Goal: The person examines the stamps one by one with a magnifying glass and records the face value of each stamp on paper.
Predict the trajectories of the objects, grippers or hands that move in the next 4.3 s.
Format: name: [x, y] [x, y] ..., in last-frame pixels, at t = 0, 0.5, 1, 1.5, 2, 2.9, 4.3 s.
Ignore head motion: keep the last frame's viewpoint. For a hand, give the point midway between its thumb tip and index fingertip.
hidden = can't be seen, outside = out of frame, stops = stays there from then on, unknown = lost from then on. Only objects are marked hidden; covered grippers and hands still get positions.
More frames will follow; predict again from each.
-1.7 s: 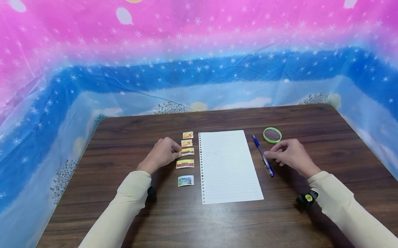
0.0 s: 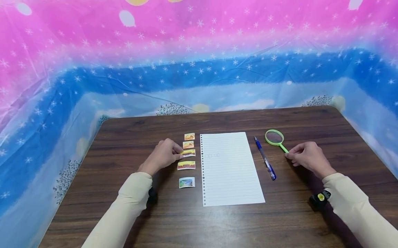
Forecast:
green magnifying glass: [277, 140] [267, 134] [246, 134] [225, 138] [207, 145] [196, 152] [224, 138]
right hand: [279, 154] [271, 148] [252, 146] [233, 149] [217, 155] [207, 160] [233, 149]

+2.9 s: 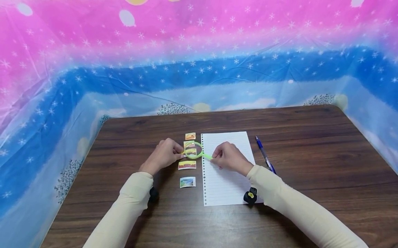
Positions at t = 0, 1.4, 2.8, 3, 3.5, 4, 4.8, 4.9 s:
green magnifying glass: [197, 152] [225, 138] [275, 138] stops
left hand: [182, 153] [181, 155] [181, 152] [181, 152] [181, 153] [181, 154] [211, 169] [215, 172]
right hand: [208, 160] [234, 149] [278, 151] [278, 152] [278, 153] [278, 149] [259, 155] [258, 156]

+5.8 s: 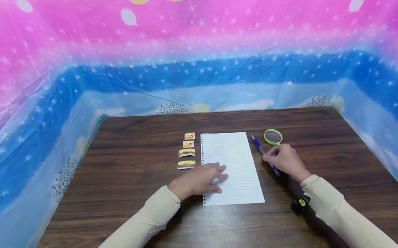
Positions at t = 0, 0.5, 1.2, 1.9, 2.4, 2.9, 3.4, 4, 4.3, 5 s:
blue ballpoint pen: [266, 155] [263, 145] [259, 142] [260, 141] [262, 138] [262, 137] [262, 137] [252, 143] [247, 146] [247, 148]
right hand: [259, 156] [259, 148] [256, 143] [253, 140] [252, 137] [248, 138] [244, 138] [231, 145] [229, 149] [228, 151]

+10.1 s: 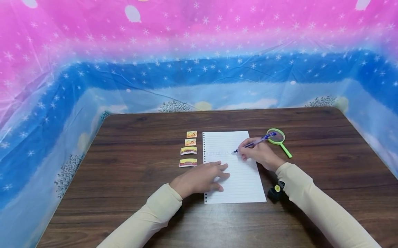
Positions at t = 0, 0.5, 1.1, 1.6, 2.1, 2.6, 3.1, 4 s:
blue ballpoint pen: [254, 143] [254, 142] [255, 141] [260, 139] [265, 140] [269, 141] [274, 143] [280, 147]
right hand: [233, 149] [232, 147] [233, 146] [238, 143] [246, 141] [254, 141] [261, 141] [270, 145]

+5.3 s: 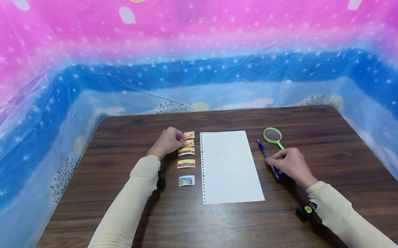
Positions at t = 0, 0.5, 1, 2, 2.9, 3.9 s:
green magnifying glass: [275, 138] [275, 138] [275, 138] [275, 138] [249, 125] [202, 135]
right hand: [261, 159] [259, 161] [264, 154] [276, 151] [253, 136] [210, 143]

